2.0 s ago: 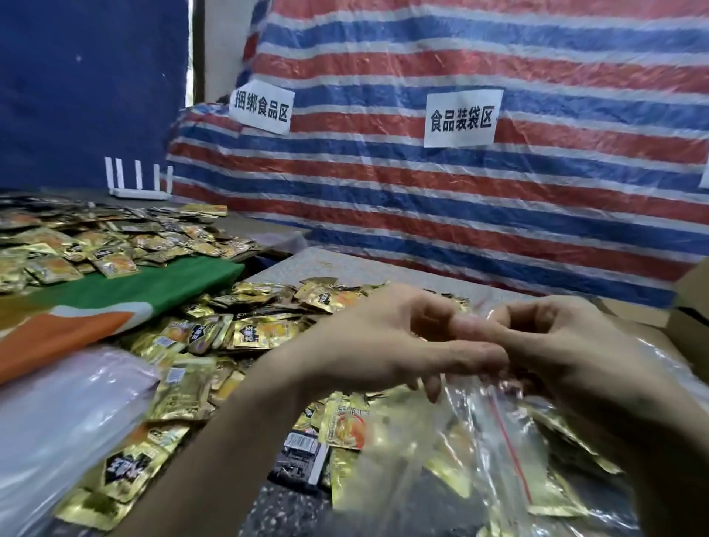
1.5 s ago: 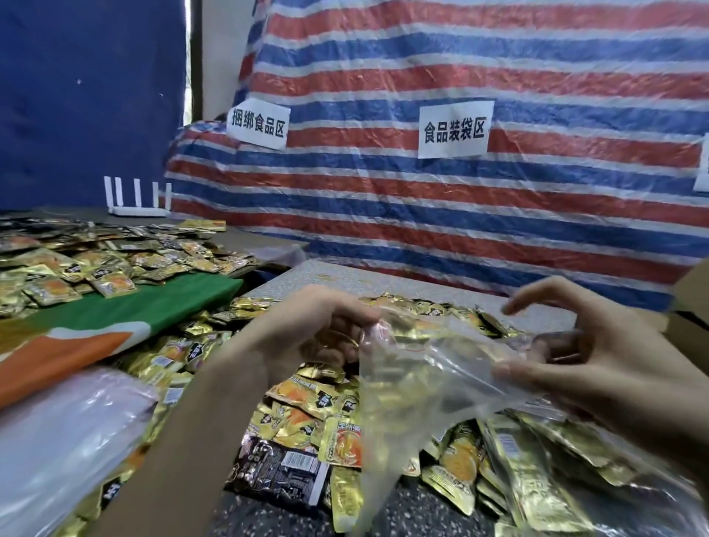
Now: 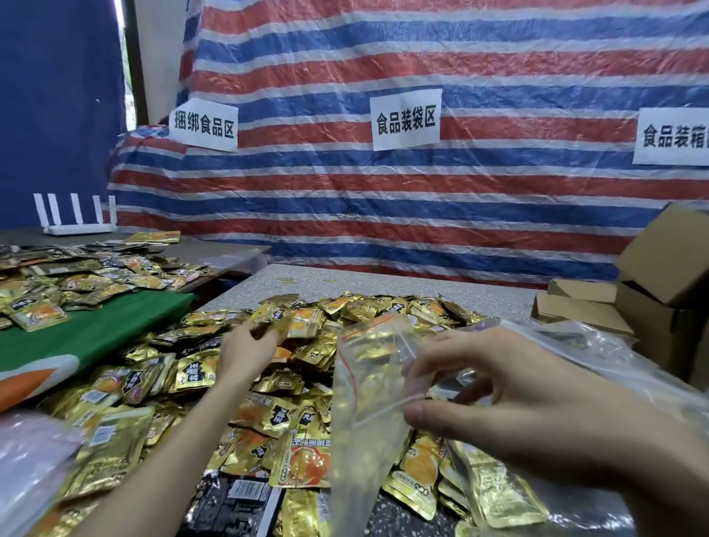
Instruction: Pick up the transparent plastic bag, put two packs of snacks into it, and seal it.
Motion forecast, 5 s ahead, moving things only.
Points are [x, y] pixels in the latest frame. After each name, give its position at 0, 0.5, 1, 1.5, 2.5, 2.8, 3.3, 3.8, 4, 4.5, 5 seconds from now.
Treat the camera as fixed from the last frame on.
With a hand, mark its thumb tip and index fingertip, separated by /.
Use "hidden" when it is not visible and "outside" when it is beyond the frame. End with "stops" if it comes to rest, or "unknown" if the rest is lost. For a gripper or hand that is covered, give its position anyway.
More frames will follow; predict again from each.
transparent zip bag: [371, 410] [325, 450] [329, 463] [358, 457] [322, 452] [322, 451] [322, 448] [310, 467] [315, 472] [336, 489] [312, 464]
gold snack pack: [269, 323] [271, 287] [350, 461] [342, 524] [310, 510] [313, 506] [312, 505] [300, 527] [301, 536] outside outside
gold snack pack: hidden hidden hidden hidden hidden [220, 399] [221, 385] [307, 280] [321, 323] [345, 516] [301, 516]
left hand: [275, 332]/[255, 324] [253, 238]/[257, 258] [362, 307]/[321, 393] [274, 295]/[273, 311] [202, 375]/[196, 382] [223, 355]/[205, 380] [245, 398]/[212, 383] [294, 319]/[312, 242] [307, 379]/[326, 288] [370, 371]/[350, 411] [295, 353]/[296, 349]
right hand: [393, 407]/[395, 404] [341, 440]/[365, 431] [326, 397]/[332, 403] [399, 419]/[419, 425] [356, 423]/[371, 430] [355, 420]/[370, 424] [354, 426]/[368, 424] [349, 432]/[364, 432] [357, 430]/[375, 439] [350, 432]/[384, 434] [372, 437]/[394, 416]

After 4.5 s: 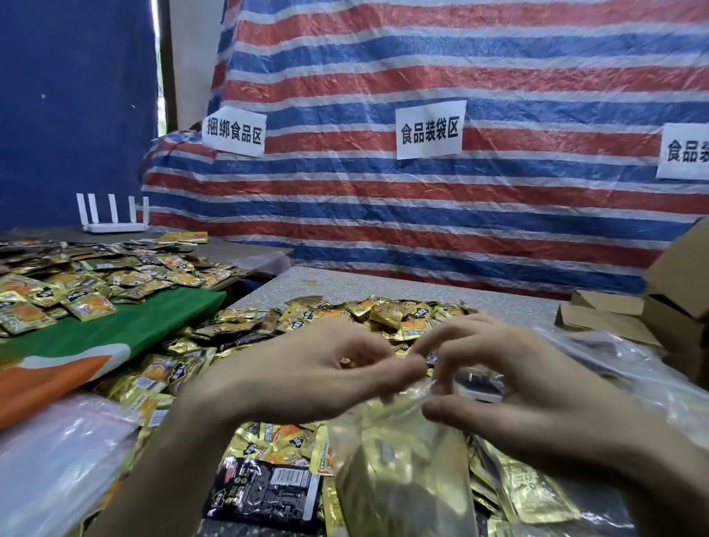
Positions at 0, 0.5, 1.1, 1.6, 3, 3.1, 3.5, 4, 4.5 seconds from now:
transparent zip bag: [401, 460] [385, 437] [384, 449] [389, 464] [406, 463] [403, 470] [404, 476] [404, 475] [409, 477]
gold snack pack: [382, 504] [344, 511] [355, 533] outside [377, 530] outside outside [385, 528] outside
gold snack pack: [410, 482] [379, 476] [389, 533] outside [391, 533] outside hidden hidden hidden
left hand: [431, 362]/[405, 399] [369, 344]/[362, 342] [350, 360]/[333, 377] [329, 383]/[329, 392] [342, 386]/[332, 395] [361, 395]/[352, 406] [361, 398]/[362, 411] [384, 397]/[368, 421] [388, 402]/[365, 425]
right hand: [412, 413]/[440, 416] [440, 414]/[449, 402] [454, 438]/[466, 415] [463, 448]/[458, 436] [459, 435]/[444, 378] [444, 449]/[409, 358] [370, 409]/[371, 408] [367, 410]/[373, 412] [412, 420]/[416, 423]

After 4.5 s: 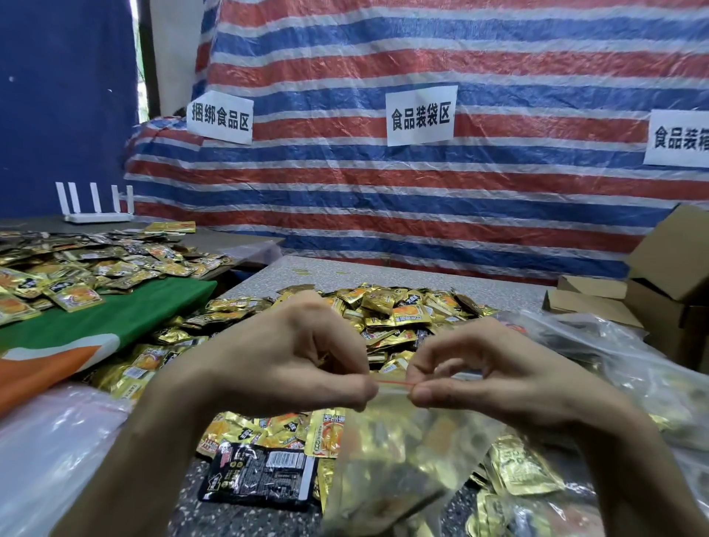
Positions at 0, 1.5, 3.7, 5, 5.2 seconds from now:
transparent zip bag: [404, 454] [402, 419] [577, 341] stops
gold snack pack: [377, 515] [359, 480] hidden hidden hidden
transparent zip bag: hidden hidden hidden [159, 370] [301, 403]
left hand: [382, 382]/[359, 405] [306, 336]/[298, 360] [377, 416]/[385, 389] [147, 317]/[168, 327] [297, 336]/[307, 349]
right hand: [406, 400]/[410, 402] [478, 379]/[490, 384] [382, 387]/[382, 389] [352, 389]/[347, 317] [370, 380]/[357, 330]

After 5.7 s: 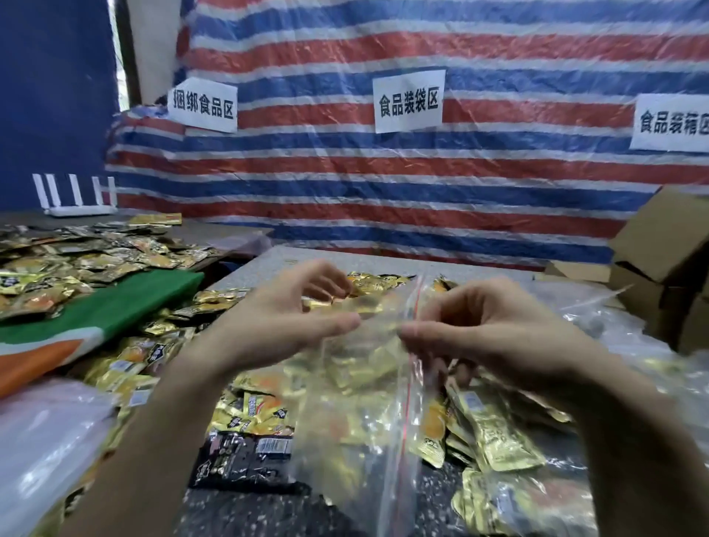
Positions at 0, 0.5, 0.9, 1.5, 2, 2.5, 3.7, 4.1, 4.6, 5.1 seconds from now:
transparent zip bag: [366, 404] [388, 399] [386, 365] [436, 369] [404, 366] [381, 379] [429, 412] [425, 409] [411, 406] [407, 411]
gold snack pack: hidden hidden hidden [366, 371] [367, 367] [301, 258] [426, 480] [419, 476] [408, 470] [406, 460]
gold snack pack: hidden hidden hidden hidden hidden hidden hidden hidden [346, 388] [313, 298]
black snack pack: [246, 462] [246, 462] [246, 462] [246, 462] [246, 462] [246, 462] [246, 462] [246, 462] [197, 483] [212, 472]
left hand: [361, 320]/[354, 301] [398, 334]/[393, 350] [338, 302]/[334, 319] [345, 299]/[349, 316] [362, 366]/[349, 362] [291, 215]/[280, 216] [376, 338]/[377, 348] [353, 433]/[349, 399] [362, 416]/[349, 376] [320, 309]/[306, 274]
right hand: [402, 343]/[401, 359] [400, 337]/[395, 333] [438, 304]/[397, 271] [464, 312]/[456, 327] [447, 337]/[428, 344] [412, 346]/[410, 356] [452, 346]/[452, 357] [474, 363]/[449, 360] [467, 369]/[447, 370] [438, 364]/[437, 368]

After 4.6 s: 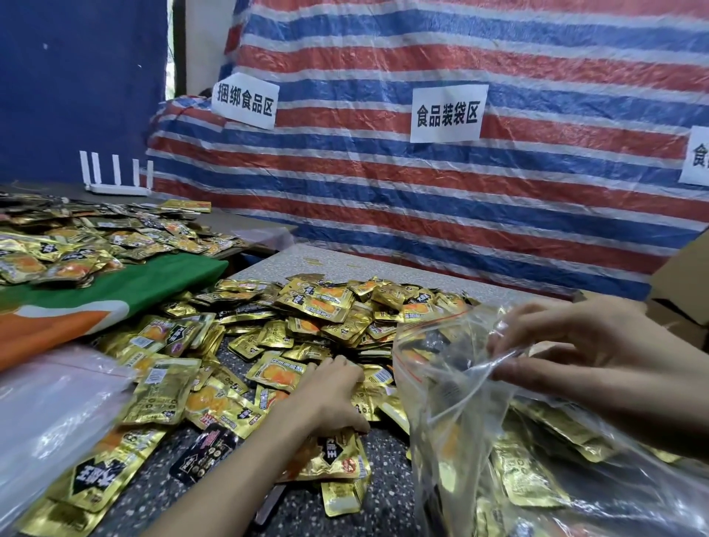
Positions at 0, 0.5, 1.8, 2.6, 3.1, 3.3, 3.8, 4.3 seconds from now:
transparent zip bag: [449, 415] [440, 421] [450, 418] [410, 406] [396, 406] [392, 401] [396, 402] [412, 412]
gold snack pack: [443, 482] [437, 471] [428, 452] [377, 417] [368, 412] [362, 411] [359, 417] [370, 433]
gold snack pack: [360, 393] [346, 296] [459, 467] [399, 468] [390, 461] [386, 461] [388, 460] [418, 471]
black snack pack: [216, 465] [253, 453] stops
left hand: [374, 423]/[364, 380] [354, 308]/[340, 271] [405, 368]/[398, 363] [379, 319]/[377, 321] [344, 320]/[347, 312] [338, 317]/[335, 312] [329, 312]/[332, 307] [339, 333]/[332, 327]
right hand: [517, 384]/[487, 384] [478, 377]/[474, 381] [469, 331]/[471, 346] [479, 405]/[474, 393] [495, 358]/[486, 359] [477, 378]/[466, 347] [484, 355]/[486, 359] [501, 346]/[506, 347]

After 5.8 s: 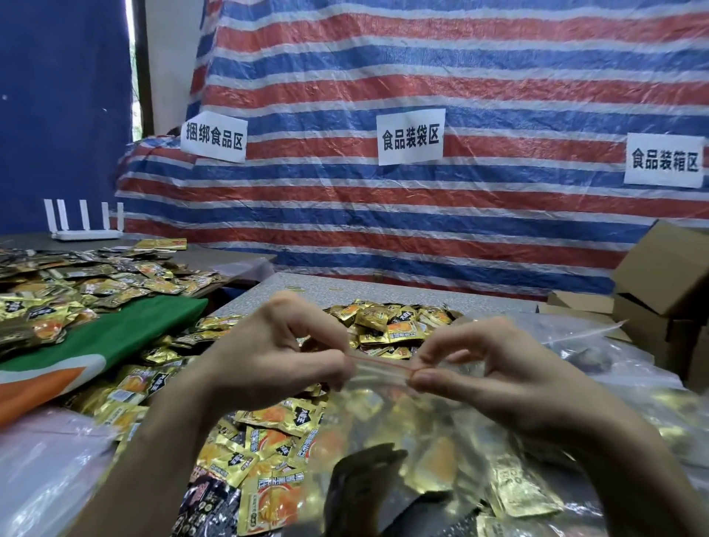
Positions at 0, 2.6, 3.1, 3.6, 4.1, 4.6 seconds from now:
transparent zip bag: [388, 454] [391, 418] [453, 479] [433, 510] stops
gold snack pack: [360, 487] [372, 462] [392, 487] [411, 510] stops
gold snack pack: [432, 516] [411, 469] [432, 496] [451, 520] stops
right hand: [405, 380]/[409, 388] [451, 365]/[445, 359] [460, 372]/[451, 373] [379, 418]/[373, 428] [368, 432]/[364, 440] [370, 432]/[368, 441]

